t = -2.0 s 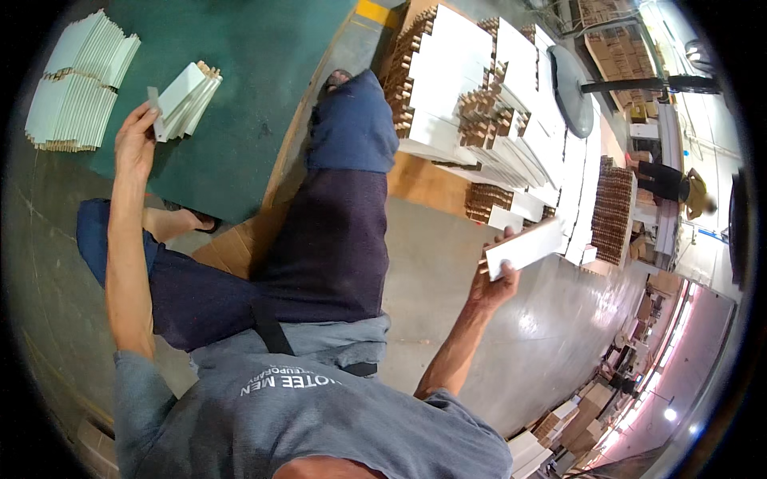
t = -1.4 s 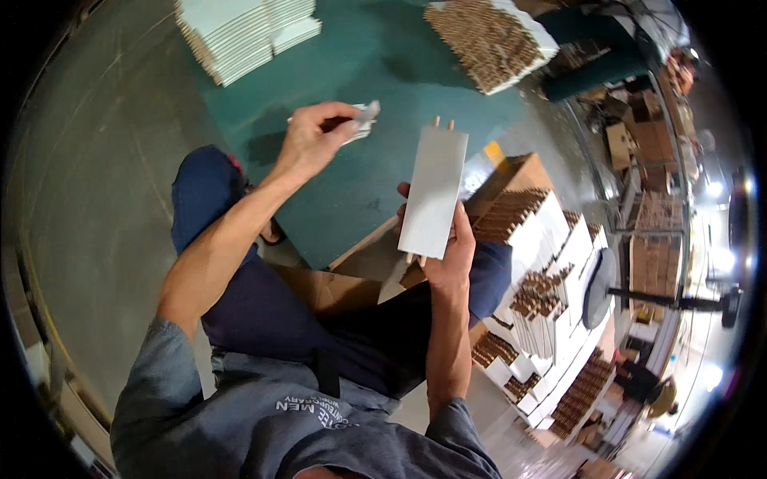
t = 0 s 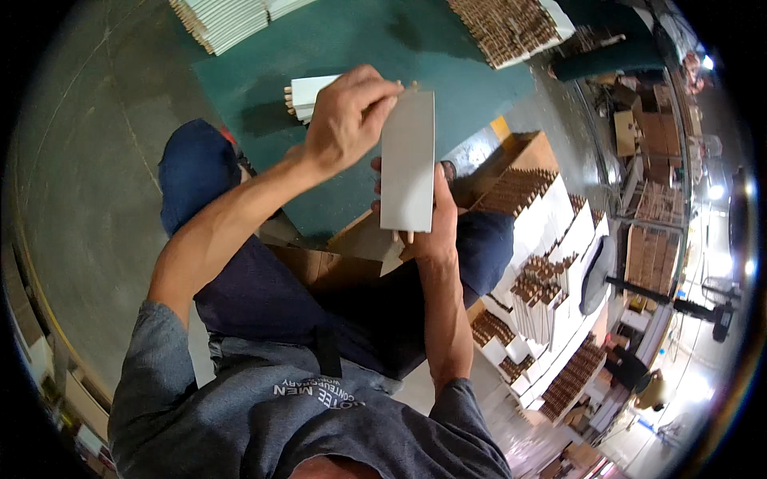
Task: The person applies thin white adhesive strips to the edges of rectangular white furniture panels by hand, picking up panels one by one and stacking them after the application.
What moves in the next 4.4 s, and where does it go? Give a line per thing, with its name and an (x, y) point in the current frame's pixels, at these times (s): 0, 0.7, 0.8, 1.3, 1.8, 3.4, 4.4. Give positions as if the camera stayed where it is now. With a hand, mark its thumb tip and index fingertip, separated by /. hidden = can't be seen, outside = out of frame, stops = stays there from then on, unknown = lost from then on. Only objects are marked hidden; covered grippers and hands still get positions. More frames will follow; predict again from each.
small flat metal scraper blade: (405, 89) (412, 132) (407, 124) (412, 115) hidden (410, 115) (439, 255)
white doweled furniture panel: (407, 162) (434, 184) (432, 183) (414, 188) (414, 187) (403, 190) (444, 180)
left hand: (391, 104)/(397, 99) (401, 142)/(401, 137) (396, 137)/(394, 131) (393, 124)/(401, 117) (401, 149)/(406, 145) (398, 122)/(403, 116) (411, 251)/(428, 253)
right hand: (439, 167)/(399, 155) (454, 168)/(421, 159) (448, 169)/(423, 156) (455, 168)/(404, 152) (447, 169)/(413, 159) (434, 170)/(397, 162) (475, 165)/(443, 136)

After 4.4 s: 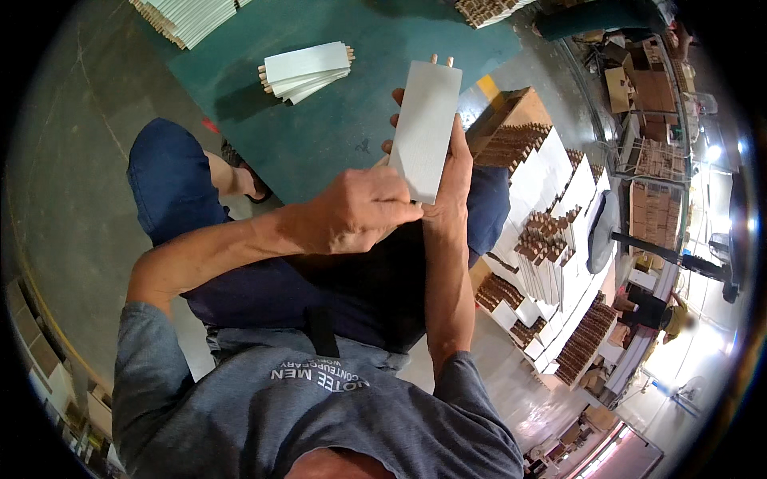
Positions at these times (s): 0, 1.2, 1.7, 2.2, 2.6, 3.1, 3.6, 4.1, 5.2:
small flat metal scraper blade: (429, 211) hidden (412, 124) (373, 77) (347, 48) (320, 22) (293, 49) (255, 80) (272, 89)
white doweled furniture panel: (425, 132) (403, 135) (369, 95) (313, 62) (309, 55) stops
left hand: (399, 210)/(417, 210) (397, 212)/(417, 207) (385, 135)/(393, 126) (346, 66)/(345, 54) (328, 59)/(324, 50) (302, 31)/(318, 27) (287, 52)/(294, 49) (253, 81)/(255, 77) (266, 92)/(266, 87)
right hand: (458, 114)/(420, 88) (434, 118)/(398, 99) (409, 100)/(380, 96) (331, 74)/(345, 65) (358, 71)/(359, 71) (515, 227)/(505, 208) (476, 321)/(470, 323) (496, 310)/(487, 311) (490, 315)/(486, 313)

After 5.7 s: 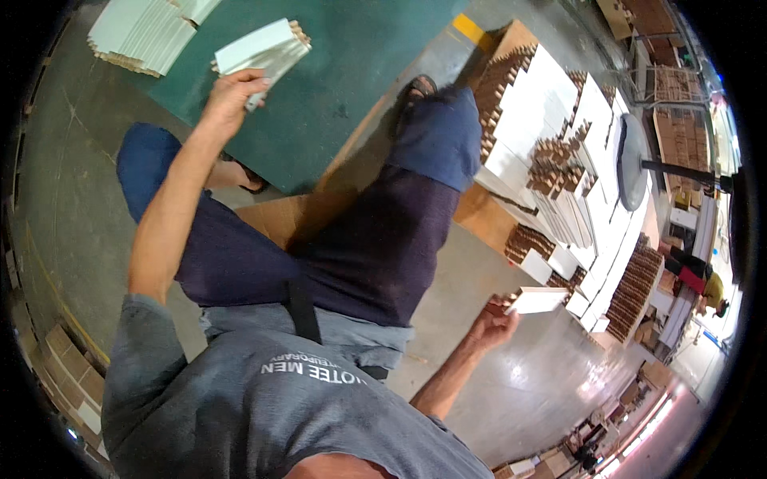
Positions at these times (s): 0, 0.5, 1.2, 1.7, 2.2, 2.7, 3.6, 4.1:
small flat metal scraper blade: (255, 96) (260, 38) (275, 3) hidden hidden hidden hidden (280, 11)
white doweled furniture panel: (538, 299) (547, 85) (286, 47) (281, 50) (272, 58) (286, 46) (282, 29) (267, 50)
left hand: (267, 81)/(269, 76) (259, 51)/(264, 44) (264, 21)/(270, 11) (282, 34)/(285, 25) (269, 19)/(272, 16) (298, 49)/(297, 47) (311, 76)/(311, 71) (278, 33)/(278, 29)
right hand: (515, 312)/(523, 296) (547, 121)/(541, 70) (357, 45)/(307, 57) (350, 50)/(310, 65) (345, 52)/(297, 75) (357, 50)/(321, 66) (346, 36)/(314, 42) (334, 46)/(294, 64)

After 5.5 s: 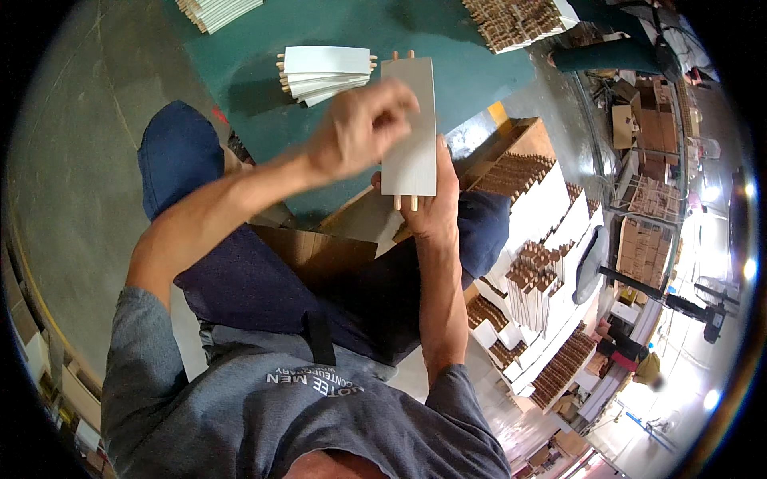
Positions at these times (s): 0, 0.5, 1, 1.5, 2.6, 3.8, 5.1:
small flat metal scraper blade: hidden hidden (391, 38) hidden (380, 55) hidden hidden
white doweled furniture panel: (409, 127) (407, 125) (404, 126) (407, 129) (429, 148) (396, 157) (433, 143)
left hand: (405, 126)/(410, 113) (409, 147)/(412, 135) (379, 52)/(382, 44) (397, 97)/(404, 82) (371, 69)/(373, 56) (397, 106)/(406, 103) (399, 145)/(411, 138)
right hand: (443, 144)/(405, 137) (441, 137)/(401, 126) (442, 136)/(393, 121) (445, 142)/(397, 127) (437, 155)/(421, 129) (431, 140)/(387, 139) (469, 136)/(424, 117)

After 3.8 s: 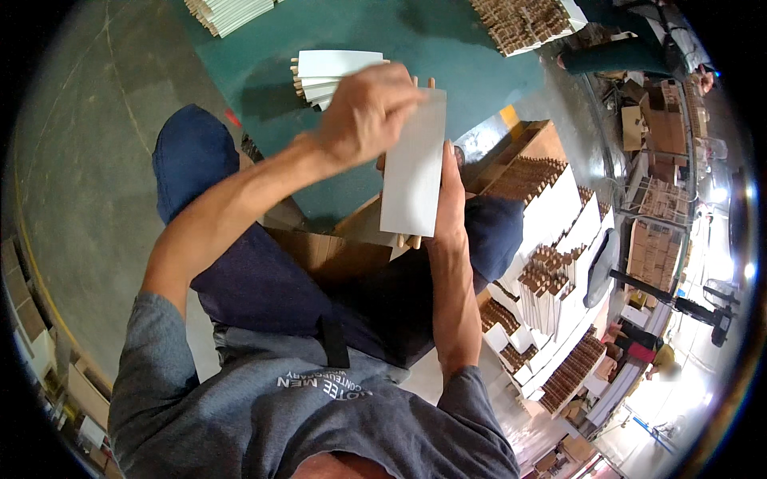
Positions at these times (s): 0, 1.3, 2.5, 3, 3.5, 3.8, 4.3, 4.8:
small flat metal scraper blade: hidden hidden hidden (412, 70) (373, 44) (356, 44) (341, 74) (291, 94)
white doweled furniture panel: (413, 162) (452, 149) (398, 111) (345, 62) stops
left hand: (415, 111)/(423, 108) (417, 150)/(429, 144) (431, 152)/(441, 139) (396, 91)/(398, 87) (365, 65)/(372, 61) (343, 56)/(359, 50) (336, 76)/(340, 72) (291, 93)/(292, 87)
right hand: (447, 145)/(404, 144) (484, 142)/(440, 123) (438, 125)/(415, 118) (374, 69)/(370, 71) (397, 102)/(390, 106) (547, 261)/(539, 252) (484, 348)/(477, 351) (491, 330)/(480, 332)

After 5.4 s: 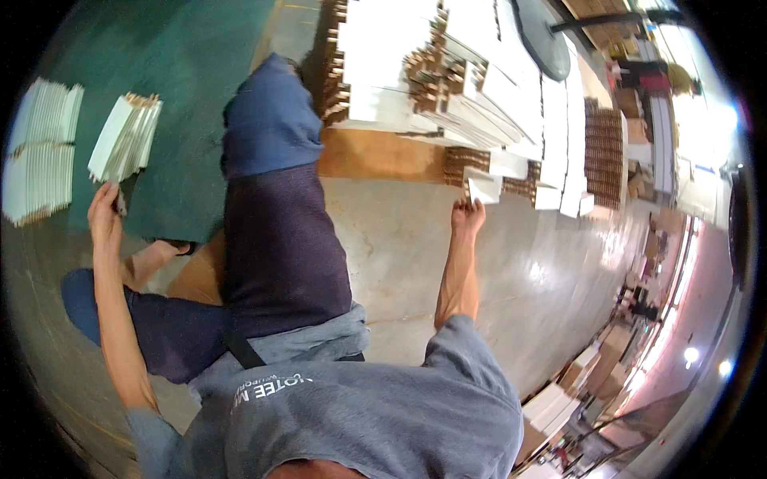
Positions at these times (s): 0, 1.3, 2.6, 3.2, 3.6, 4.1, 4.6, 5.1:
small flat metal scraper blade: (117, 194) (83, 121) hidden hidden hidden (98, 136) hidden hidden
white doweled furniture panel: (483, 188) (145, 25) (122, 131) (126, 133) (128, 116) (132, 151) (146, 148) (144, 138)
left hand: (119, 181)/(121, 175) (84, 136)/(89, 124) (107, 148)/(109, 138) (105, 143)/(107, 134) (98, 164)/(100, 158) (98, 153)/(101, 146) (115, 152)/(116, 146) (132, 165)/(135, 159)
right hand: (476, 208)/(472, 203) (148, 21)/(127, 28) (141, 107)/(125, 140) (147, 106)/(131, 134) (140, 95)/(129, 120) (130, 126)/(127, 129) (149, 105)/(136, 131) (146, 97)/(125, 125)

